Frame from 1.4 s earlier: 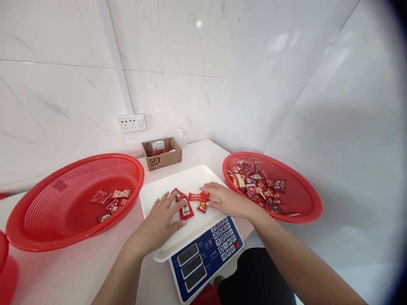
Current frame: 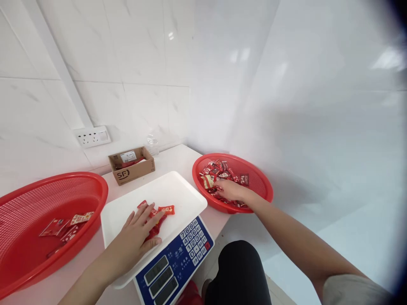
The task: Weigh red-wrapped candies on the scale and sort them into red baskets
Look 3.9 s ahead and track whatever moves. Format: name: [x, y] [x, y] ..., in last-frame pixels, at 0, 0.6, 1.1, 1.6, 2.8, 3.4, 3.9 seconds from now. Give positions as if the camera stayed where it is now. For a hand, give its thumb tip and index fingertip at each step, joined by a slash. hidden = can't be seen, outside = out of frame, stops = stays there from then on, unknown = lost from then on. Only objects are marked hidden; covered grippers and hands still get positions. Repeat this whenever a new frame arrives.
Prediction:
red candy packet with round logo: hidden hidden [176, 200] [168, 215] [168, 215] [165, 208] [165, 213]
small orange-red candy: [164, 226] [164, 226] [164, 226] [164, 226] [164, 226] [167, 225] [169, 220]
orange-red candy with lettering: [167, 210] [167, 210] [167, 210] [167, 210] [167, 210] [163, 197] hidden
small dark red candy: [142, 205] [149, 199] [148, 200] hidden [153, 206] hidden hidden
left hand: [159, 235]/[163, 212] [165, 229]/[170, 207] [182, 214]/[174, 187] [174, 217]/[167, 197] [159, 211]/[154, 193] [168, 228]/[164, 198] [174, 223]/[167, 197]
right hand: [216, 193]/[212, 191] [230, 189]/[225, 191] [182, 192]/[177, 189] [214, 191]/[206, 187] [205, 201]/[198, 196] [174, 209]/[165, 206] [173, 211]/[167, 213]

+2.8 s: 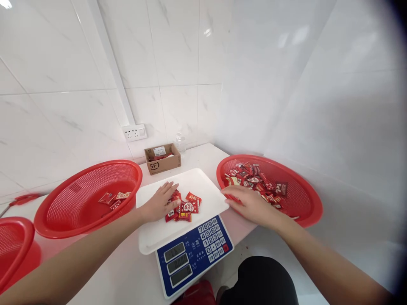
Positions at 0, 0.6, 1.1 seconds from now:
orange-red candy with lettering: [193, 199] [185, 189] hidden
left hand: [181, 200]/[177, 185] [187, 217]/[186, 190] [192, 214]/[189, 190]
right hand: [226, 200]/[219, 194] [194, 202]/[186, 198] [193, 203]/[188, 204]

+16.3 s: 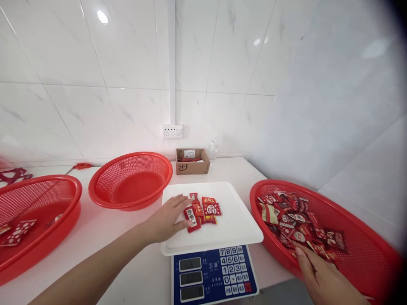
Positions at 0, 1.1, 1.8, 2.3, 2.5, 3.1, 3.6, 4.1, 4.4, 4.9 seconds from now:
red candy packet with white label: [191, 219] hidden [132, 199] stops
red candy packet with round logo: [212, 209] [212, 209] [212, 209] [212, 209] [212, 209] [212, 209] [213, 206] [191, 190] [156, 178] [141, 196]
small orange-red candy: [209, 219] [209, 219] [209, 219] [212, 217] [203, 211] [172, 202] [146, 195] [146, 195] hidden hidden
orange-red candy with lettering: [209, 201] [209, 201] [209, 201] [209, 201] [209, 201] [209, 201] [199, 193] [192, 187] [158, 173] [142, 191]
small dark red candy: [193, 197] hidden [142, 184] stops
left hand: [191, 221]/[193, 200] [193, 201]/[181, 198] [199, 209]/[198, 195] [212, 221]/[207, 215] [203, 213]/[197, 210] [181, 194]/[179, 185] [215, 215]/[214, 197] [189, 193]/[193, 179] [161, 179]/[158, 165] [146, 216]/[142, 211]
right hand: [299, 259]/[292, 244] [301, 259]/[292, 245] [299, 257]/[293, 245] [299, 253]/[295, 247] [300, 253]/[295, 246] [300, 252]/[295, 245] [300, 253]/[294, 245] [300, 256]/[291, 245] [299, 254]/[292, 245] [301, 250]/[292, 247]

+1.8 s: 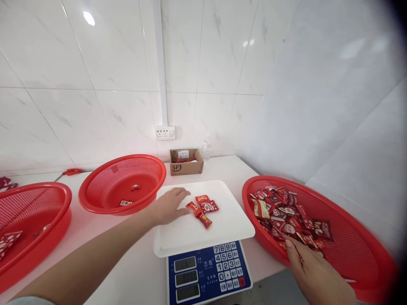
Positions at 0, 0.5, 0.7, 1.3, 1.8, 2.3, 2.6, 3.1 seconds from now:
red candy packet with round logo: [209, 206] [209, 206] [209, 206] [209, 206] [204, 205] [183, 191] [148, 181] [134, 200]
small orange-red candy: [205, 220] [205, 216] [196, 211] [165, 204] [138, 199] [138, 199] hidden hidden
orange-red candy with lettering: [202, 198] [202, 198] [202, 198] [202, 198] [193, 192] [184, 187] [150, 176] [135, 194]
left hand: [192, 209]/[191, 195] [206, 220]/[201, 214] [197, 213]/[191, 211] [174, 195]/[173, 187] [208, 214]/[207, 196] [182, 194]/[185, 180] [154, 181]/[150, 168] [139, 220]/[135, 215]

